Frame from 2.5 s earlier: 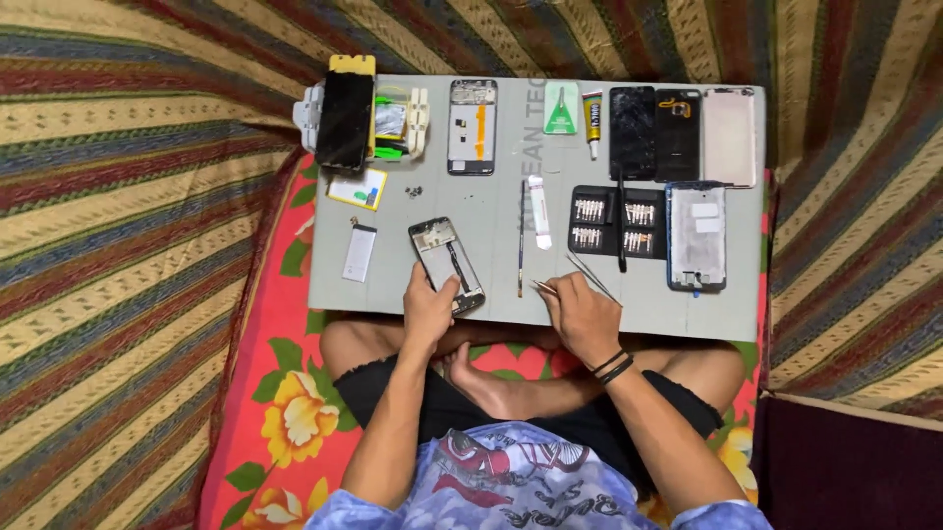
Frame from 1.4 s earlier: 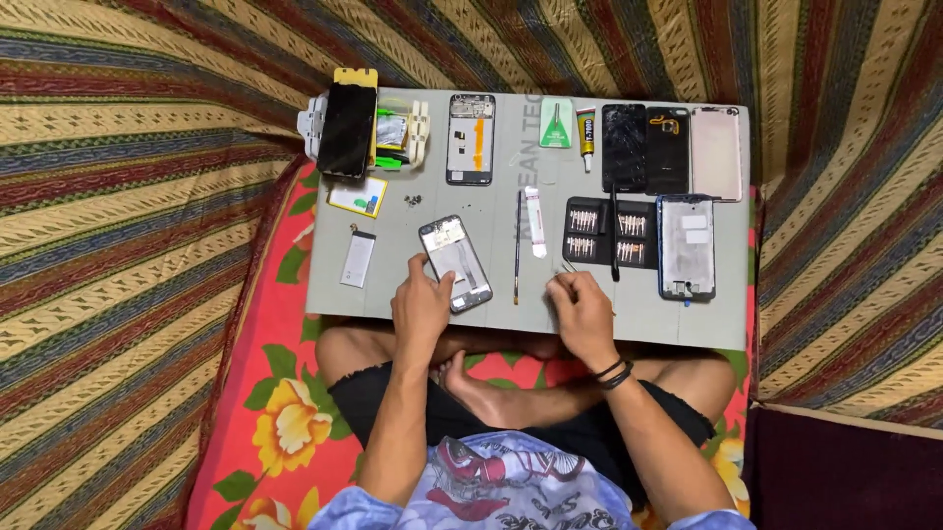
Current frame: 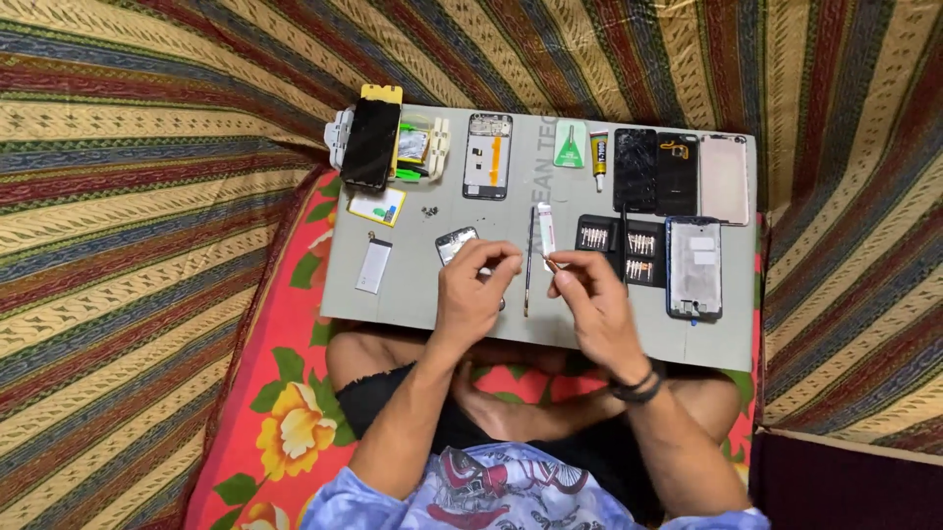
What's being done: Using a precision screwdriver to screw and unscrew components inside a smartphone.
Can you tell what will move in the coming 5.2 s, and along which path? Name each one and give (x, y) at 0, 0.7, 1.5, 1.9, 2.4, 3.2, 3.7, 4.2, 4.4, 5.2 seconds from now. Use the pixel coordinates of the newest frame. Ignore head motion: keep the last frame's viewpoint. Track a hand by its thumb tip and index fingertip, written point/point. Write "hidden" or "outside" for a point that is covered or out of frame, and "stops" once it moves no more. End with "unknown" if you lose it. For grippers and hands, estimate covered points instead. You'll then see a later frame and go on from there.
opened smartphone chassis with black flex cable: (460, 250) (460, 250) (460, 250) (460, 250) (460, 250) (474, 280) (468, 281) (474, 280) (470, 270) (493, 224)
copper precision screwdriver: (563, 268) (580, 268) (585, 274) (604, 279) (583, 257) (517, 308) (507, 307) (521, 304) (537, 297) (589, 284)
left hand: (517, 257)/(519, 257) (542, 258)/(549, 252) (549, 258)/(556, 256) (569, 263)/(578, 259) (512, 246)/(511, 226) (470, 278)/(436, 235) (468, 247)/(449, 245) (485, 277)/(492, 265) (473, 271)/(487, 254) (451, 222)/(544, 218)
right hand: (560, 273)/(549, 254) (577, 272)/(566, 262) (588, 272)/(580, 271) (595, 277)/(590, 265) (576, 259)/(573, 242) (504, 305)/(501, 295) (492, 305)/(490, 294) (512, 300)/(508, 291) (529, 293)/(524, 283) (583, 282)/(577, 268)

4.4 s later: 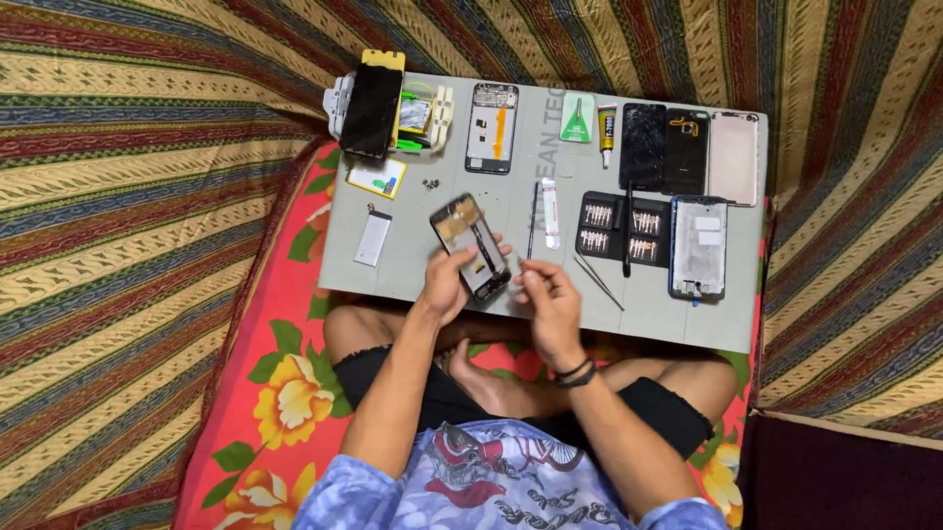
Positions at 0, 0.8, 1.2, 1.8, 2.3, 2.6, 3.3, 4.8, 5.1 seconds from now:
opened smartphone chassis with black flex cable: (471, 247) (502, 198) (513, 204) (527, 207) (543, 205) (542, 205) (560, 219) (580, 221) (597, 221)
copper precision screwdriver: (539, 277) (597, 265) (590, 264) (588, 264) (585, 267) (588, 268) (594, 265) (598, 269) (601, 270)
left hand: (474, 248)/(489, 231) (456, 193)/(554, 192) (483, 211)/(560, 199) (513, 221)/(560, 207) (542, 226)/(563, 216) (544, 228)/(564, 215) (540, 241)/(588, 183) (559, 246)/(603, 186) (574, 251)/(608, 183)
right hand: (531, 273)/(527, 262) (591, 262)/(585, 248) (590, 263)/(579, 251) (594, 264)/(584, 258) (602, 265)/(580, 266) (594, 260)/(593, 257) (603, 263)/(605, 255) (604, 258)/(602, 257) (608, 267)/(603, 273)

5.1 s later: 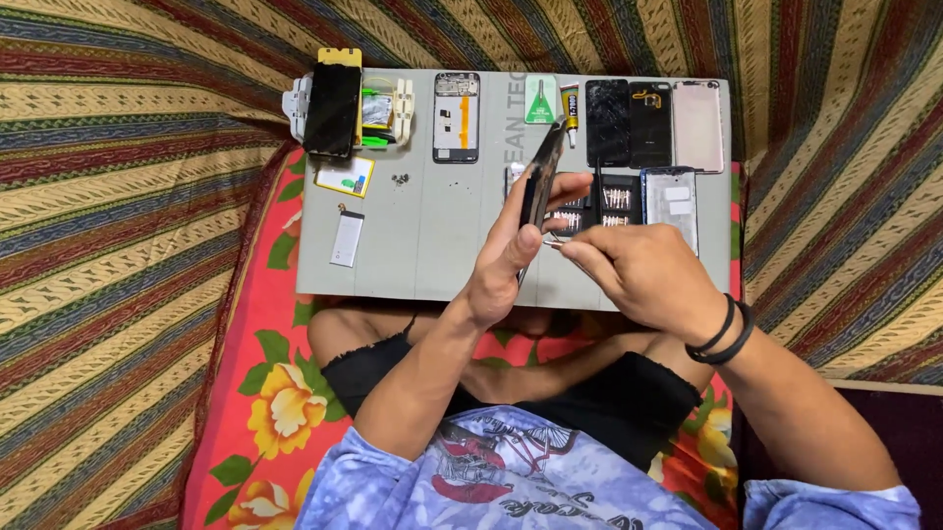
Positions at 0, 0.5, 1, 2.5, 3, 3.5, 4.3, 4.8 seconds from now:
opened smartphone chassis with black flex cable: (539, 188) (549, 193) (546, 195) (555, 194) (562, 190) (502, 189) (435, 237) (451, 240)
copper precision screwdriver: (569, 249) (569, 251) (568, 251) (569, 252) (568, 252) (555, 243) (508, 255) (511, 249)
left hand: (532, 227)/(563, 161) (539, 231)/(558, 161) (532, 224)/(552, 154) (541, 242)/(557, 149) (543, 243)/(557, 146) (488, 214)/(529, 157) (435, 240)/(403, 230) (436, 263)/(416, 246)
right hand: (574, 245)/(571, 252) (574, 249)/(585, 260) (563, 250)/(564, 246) (565, 253)/(566, 245) (572, 242)/(573, 244) (541, 246)/(543, 235) (496, 255)/(498, 245) (501, 247)/(505, 239)

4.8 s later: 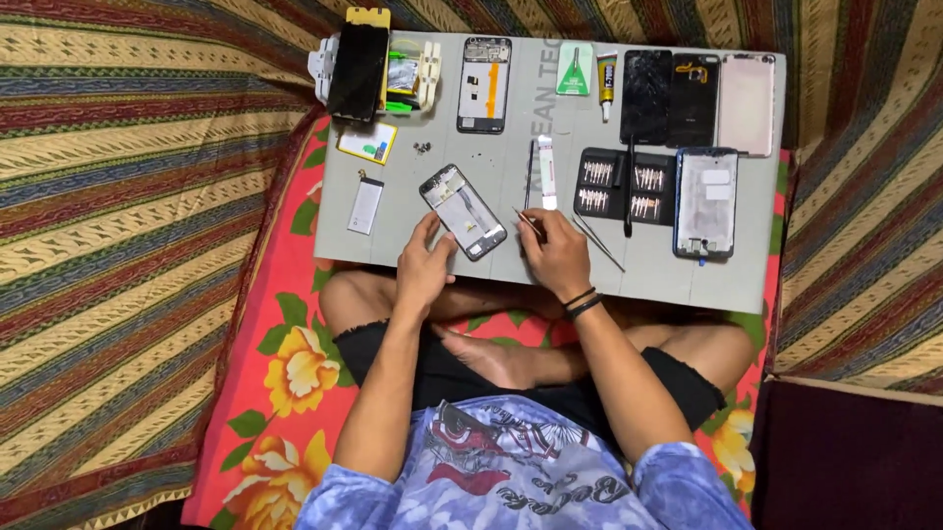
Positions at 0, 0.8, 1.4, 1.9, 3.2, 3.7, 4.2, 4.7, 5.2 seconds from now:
opened smartphone chassis with black flex cable: (463, 212) (448, 170) (448, 170) (448, 170) (448, 170) (448, 170) (448, 170) (474, 226) (461, 222)
copper precision screwdriver: (532, 225) (542, 221) (534, 224) (582, 193) (579, 193) (583, 196) (580, 191) stops
left hand: (452, 234)/(433, 215) (495, 167)/(497, 157) (494, 160)/(493, 161) (527, 165)/(534, 167) (543, 174)/(545, 170) (552, 171)/(556, 164) (538, 170)/(544, 148) (458, 223)/(488, 202) (460, 227)/(466, 199)
right hand: (521, 223)/(526, 214) (531, 218)/(536, 210) (524, 224)/(526, 215) (571, 193)/(575, 178) (599, 184)/(578, 190) (577, 198)/(578, 182) stops

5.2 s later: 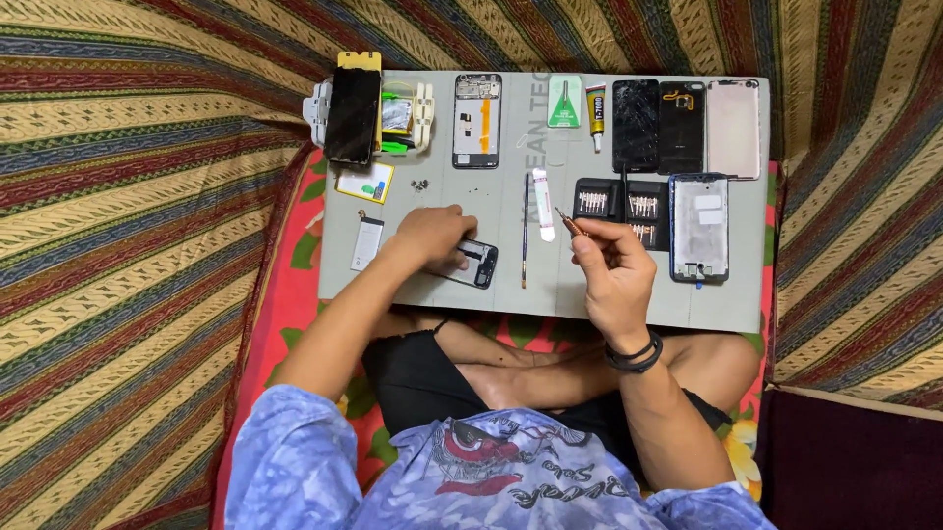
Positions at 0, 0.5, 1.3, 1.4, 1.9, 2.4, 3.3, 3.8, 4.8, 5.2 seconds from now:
opened smartphone chassis with black flex cable: (461, 261) (481, 249) (503, 257) (504, 264) (511, 277) (504, 276) stops
copper precision screwdriver: (578, 233) (575, 233) (565, 241) (552, 243) (538, 251) (531, 260) (540, 263) stops
left hand: (461, 265)/(465, 237) (483, 233)/(487, 223) (493, 232)/(497, 170) (471, 220)/(502, 174) (463, 223)/(519, 185) (469, 237)/(515, 187) (483, 237)/(515, 192) (487, 239)/(517, 193) stops
right hand: (576, 238)/(578, 224) (574, 241)/(577, 223) (563, 247)/(565, 229) (551, 250)/(556, 233) (536, 251)/(532, 236) (533, 258)/(524, 244) (545, 257)/(539, 248) (550, 260)/(548, 250) stops

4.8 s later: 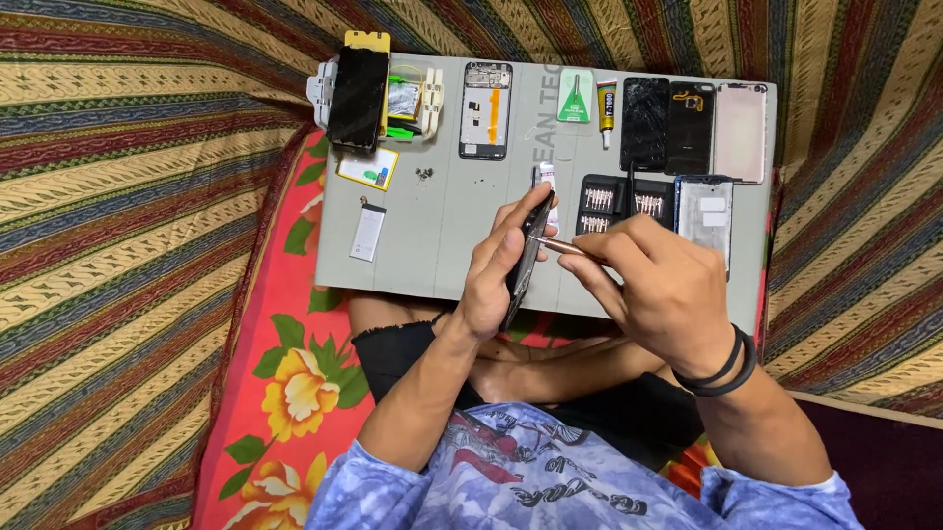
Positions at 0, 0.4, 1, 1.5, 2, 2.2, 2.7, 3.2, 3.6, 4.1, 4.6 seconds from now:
opened smartphone chassis with black flex cable: (528, 259) (529, 259) (530, 260) (531, 260) (530, 259) (531, 259) (534, 253) (535, 246) (535, 243) (536, 243) (521, 237)
copper precision screwdriver: (573, 252) (573, 250) (576, 250) (578, 251) (573, 251) (579, 255) (576, 249) (579, 252) (579, 251) (586, 253) (599, 263)
left hand: (516, 231)/(545, 184) (516, 231)/(542, 184) (520, 231)/(546, 185) (519, 230)/(547, 186) (519, 231)/(547, 185) (520, 232)/(547, 187) (525, 232)/(557, 188) (530, 236)/(560, 193) (530, 236)/(561, 192) (531, 235)/(560, 190) (450, 199)/(496, 154)
right hand: (578, 249)/(581, 243) (577, 248)/(583, 240) (577, 250)/(573, 239) (568, 254)/(573, 234) (575, 246)/(579, 243) (579, 250)/(580, 245) (579, 251)/(576, 240) (578, 254)/(581, 244) (578, 253)/(578, 242) (575, 250)/(572, 244) (576, 266)/(590, 274)

